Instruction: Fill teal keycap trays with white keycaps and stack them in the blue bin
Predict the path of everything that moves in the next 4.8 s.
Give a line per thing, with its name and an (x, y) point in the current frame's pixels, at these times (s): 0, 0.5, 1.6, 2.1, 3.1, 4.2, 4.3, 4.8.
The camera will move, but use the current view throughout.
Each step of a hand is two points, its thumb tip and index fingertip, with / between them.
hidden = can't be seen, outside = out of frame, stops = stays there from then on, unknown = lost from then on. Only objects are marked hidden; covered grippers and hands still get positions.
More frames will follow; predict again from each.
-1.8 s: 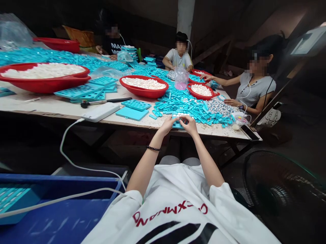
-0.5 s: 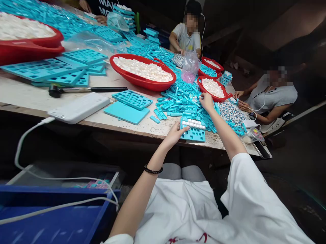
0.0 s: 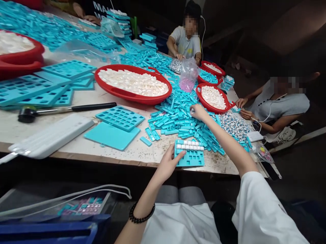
teal keycap tray with white keycaps: (190, 153) (190, 153) (186, 148) (188, 149) (183, 153) (182, 154) (181, 153) (183, 151)
small white keycap: (193, 110) (192, 111) (214, 154) (223, 151) hidden hidden hidden hidden
right hand: (192, 113)/(189, 111) (192, 113)/(189, 113) (211, 154)/(210, 150) (224, 151)/(218, 145) (190, 153)/(190, 147) (184, 154)/(183, 148) stops

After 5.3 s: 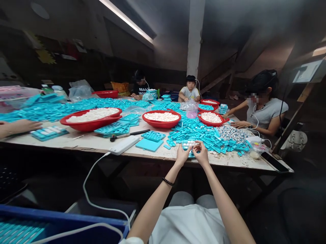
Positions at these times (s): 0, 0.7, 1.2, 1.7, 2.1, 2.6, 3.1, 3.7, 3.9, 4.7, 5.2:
right hand: (193, 148)/(193, 143) (194, 148)/(193, 144) (220, 137)/(221, 136) (222, 134)/(223, 135) (201, 144)/(200, 144) (194, 149)/(192, 149) (194, 149)/(192, 148) (208, 146)/(206, 145) (214, 150)/(214, 149) (210, 149)/(209, 147) (195, 148)/(194, 146)

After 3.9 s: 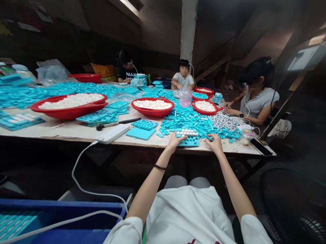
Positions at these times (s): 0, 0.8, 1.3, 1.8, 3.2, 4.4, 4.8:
right hand: (206, 138)/(206, 137) (202, 137)/(202, 135) (188, 136)/(187, 135) (187, 137)/(186, 136) (187, 138)/(188, 136) (192, 137)/(195, 128) (187, 137)/(198, 125)

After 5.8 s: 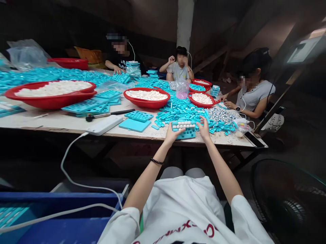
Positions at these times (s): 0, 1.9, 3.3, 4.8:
left hand: (185, 129)/(177, 123) (182, 159)/(183, 148) unknown
right hand: (197, 122)/(199, 117) (208, 120)/(207, 117) (184, 131)/(182, 131) (184, 131)/(182, 131)

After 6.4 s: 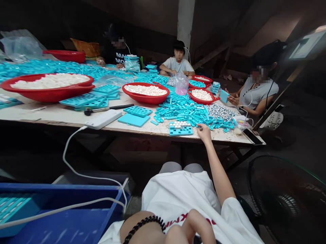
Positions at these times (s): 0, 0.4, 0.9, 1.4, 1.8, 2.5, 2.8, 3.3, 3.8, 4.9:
right hand: (199, 128)/(195, 125) (200, 127)/(197, 126) (200, 128)/(198, 127) (200, 127)/(198, 126) (201, 128)/(199, 126) (197, 129)/(195, 128) (191, 126)/(190, 126) (181, 125)/(180, 125) stops

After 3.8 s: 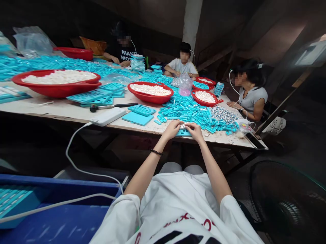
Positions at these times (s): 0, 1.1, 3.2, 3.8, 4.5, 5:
left hand: (180, 125)/(185, 124) (185, 135)/(187, 126) unknown
right hand: (185, 125)/(183, 126) (186, 127)/(183, 127) (189, 131)/(183, 127) (193, 128)/(189, 124) (217, 114)/(225, 109) (220, 110)/(223, 109)

